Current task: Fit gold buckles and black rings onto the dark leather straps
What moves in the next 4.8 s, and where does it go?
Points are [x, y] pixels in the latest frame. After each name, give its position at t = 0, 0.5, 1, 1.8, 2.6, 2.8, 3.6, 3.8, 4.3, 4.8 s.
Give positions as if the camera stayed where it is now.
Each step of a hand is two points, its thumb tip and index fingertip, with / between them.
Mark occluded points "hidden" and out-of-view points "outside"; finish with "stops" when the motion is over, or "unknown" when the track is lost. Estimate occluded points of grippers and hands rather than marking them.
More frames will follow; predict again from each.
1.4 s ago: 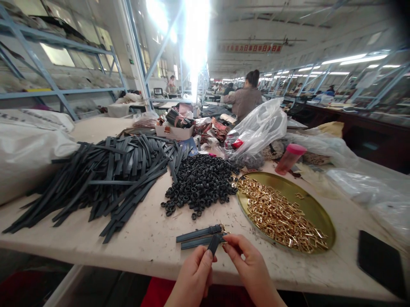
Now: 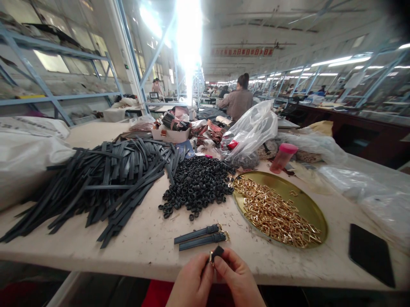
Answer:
dark leather strap: [216, 256] [211, 259] [215, 262] [213, 266] [194, 232] [201, 232] [207, 259] [204, 264] [200, 263] [209, 264]
gold buckle: [212, 257] [210, 258] [209, 264] [209, 266] hidden hidden [205, 254] [207, 256] [213, 255] [221, 242]
black ring: hidden hidden hidden hidden [215, 202] [210, 226] [212, 258] [211, 262] [208, 260] [218, 247]
left hand: [216, 263]/[220, 272] [217, 264]/[214, 269] [217, 268]/[212, 277] [216, 270]/[207, 277] [199, 231]/[198, 240] [203, 230]/[205, 240] [205, 260]/[205, 250] [206, 259]/[205, 250] [208, 260]/[208, 259] [215, 262]/[212, 260]
right hand: [216, 258]/[212, 259] [215, 256]/[217, 258] [215, 266]/[214, 269] [215, 265]/[219, 271] [215, 204]/[216, 209] [212, 220]/[214, 229] [221, 240]/[212, 254] [215, 255]/[212, 257] [212, 261]/[212, 269] [214, 250]/[218, 245]

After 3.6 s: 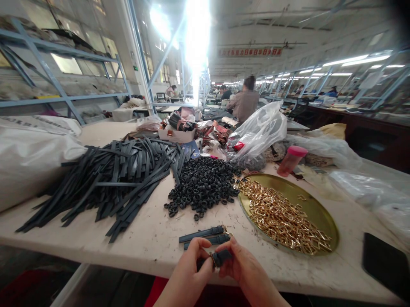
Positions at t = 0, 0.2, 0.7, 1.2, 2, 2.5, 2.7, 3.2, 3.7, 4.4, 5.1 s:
dark leather strap: [213, 259] [210, 264] [205, 263] [215, 264] [226, 279] [223, 285] [224, 283] [207, 229] [195, 236] stops
gold buckle: [211, 254] [214, 257] [219, 258] [227, 245] [233, 273] [231, 281] [229, 281] hidden hidden hidden [223, 228]
black ring: [218, 258] [217, 263] [214, 260] [224, 248] hidden hidden hidden hidden hidden hidden hidden
dark leather strap: hidden hidden hidden hidden hidden hidden hidden hidden [120, 217] [220, 254] [206, 239]
left hand: [211, 260]/[211, 251] [212, 259]/[211, 250] [213, 260]/[213, 259] [221, 262]/[218, 261] [226, 284]/[221, 280] [220, 297]/[224, 288] [220, 292]/[222, 285] [208, 231]/[211, 233] [143, 200]/[141, 199] [213, 282]/[217, 273] [209, 236]/[211, 238]
right hand: [228, 242]/[217, 255] [222, 255]/[217, 257] [218, 261]/[218, 270] [219, 251]/[224, 246] [224, 279]/[224, 274] [223, 283]/[224, 290] [224, 282]/[220, 286] [214, 229]/[211, 227] [211, 237]/[208, 228] [211, 233]/[215, 237] [225, 207]/[219, 205]

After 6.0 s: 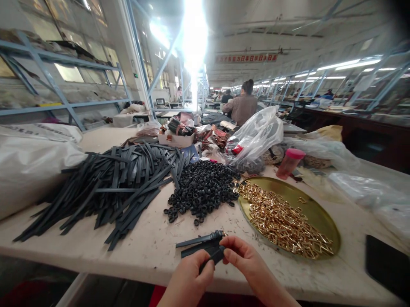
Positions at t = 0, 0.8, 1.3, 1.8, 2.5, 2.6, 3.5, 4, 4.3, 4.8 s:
dark leather strap: [214, 258] [215, 245] [216, 238] [209, 250] [221, 263] [216, 268] [222, 267] [223, 272] [222, 268] [213, 234]
gold buckle: hidden [251, 203] [234, 210] [220, 256] [217, 264] [220, 262] [214, 270] [212, 271] [215, 271] hidden
right hand: [223, 252]/[221, 247] [251, 203]/[251, 203] [233, 213]/[236, 216] [217, 260]/[216, 255] [221, 263]/[220, 259] [224, 259]/[223, 259] [223, 268]/[221, 275] [220, 273]/[222, 278] [219, 269]/[224, 274] [232, 202]/[230, 204]

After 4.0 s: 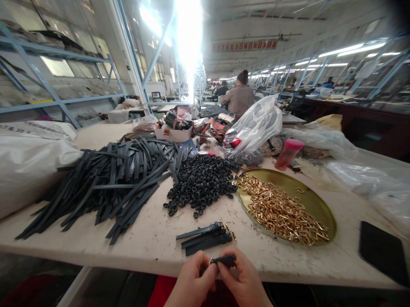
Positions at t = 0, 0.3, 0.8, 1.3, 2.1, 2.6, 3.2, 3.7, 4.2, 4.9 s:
dark leather strap: [222, 261] [220, 258] [212, 228] [212, 230] [212, 257] [211, 261] [219, 267] [224, 301] [226, 306] [223, 267]
gold buckle: [211, 261] [214, 262] hidden hidden [209, 251] [222, 252] [228, 260] hidden hidden hidden
black ring: hidden hidden [229, 192] [222, 220] [217, 254] [217, 253] hidden hidden hidden hidden
left hand: [218, 265]/[211, 274] [220, 270]/[211, 273] [214, 225]/[214, 230] [214, 230]/[215, 238] [214, 255]/[211, 250] [218, 257]/[215, 261] [221, 272]/[221, 265] [226, 304]/[227, 291] [230, 300]/[229, 296] [219, 272]/[224, 287]
right hand: [219, 263]/[221, 266] [218, 258]/[223, 262] [231, 194]/[229, 197] [223, 219]/[225, 226] [222, 247]/[218, 256] [221, 252]/[225, 258] [223, 265]/[220, 266] [233, 294]/[227, 301] [237, 300]/[232, 304] [226, 265]/[222, 270]

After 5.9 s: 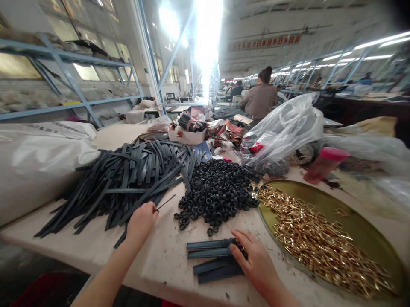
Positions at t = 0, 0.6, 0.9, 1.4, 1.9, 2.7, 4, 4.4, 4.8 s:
dark leather strap: [145, 218] [214, 263] [221, 267] [234, 297] [241, 290] outside hidden [242, 267] [242, 280]
black ring: hidden [245, 215] [248, 220] [262, 240] [252, 281] hidden hidden hidden hidden
gold buckle: hidden hidden hidden hidden hidden hidden [279, 223] [272, 221] [263, 243]
left hand: [157, 211]/[157, 213] [218, 256]/[217, 256] [225, 266]/[224, 264] outside/[241, 285] [243, 296]/[246, 304] outside unknown
right hand: [234, 244]/[233, 231] [246, 216]/[247, 218] [250, 222]/[246, 222] [271, 246]/[259, 244] [261, 291]/[256, 273] outside/[259, 301] [279, 225]/[277, 230] [271, 221]/[272, 225] [244, 273]/[252, 287]

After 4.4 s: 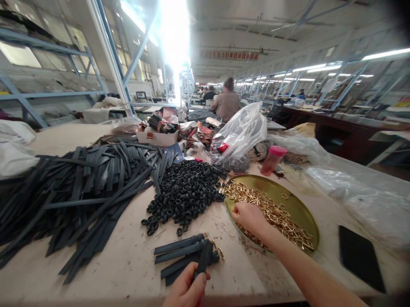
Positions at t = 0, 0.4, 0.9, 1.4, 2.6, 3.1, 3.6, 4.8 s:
dark leather strap: [203, 260] [200, 272] [185, 275] [193, 272] outside [212, 295] [212, 292] [207, 301]
gold buckle: [233, 213] [223, 234] [199, 284] [202, 286] [209, 306] [201, 300] [200, 292] [194, 306]
left hand: [207, 269]/[208, 277] [203, 279]/[207, 280] [197, 283]/[192, 292] [204, 284]/[197, 294] outside [209, 306]/outside [209, 298]/outside outside
right hand: [232, 213]/[233, 217] [201, 264]/[208, 276] [208, 303]/[199, 271] outside/[199, 302] outside/[209, 296] [209, 296]/outside [208, 295]/[206, 305] outside

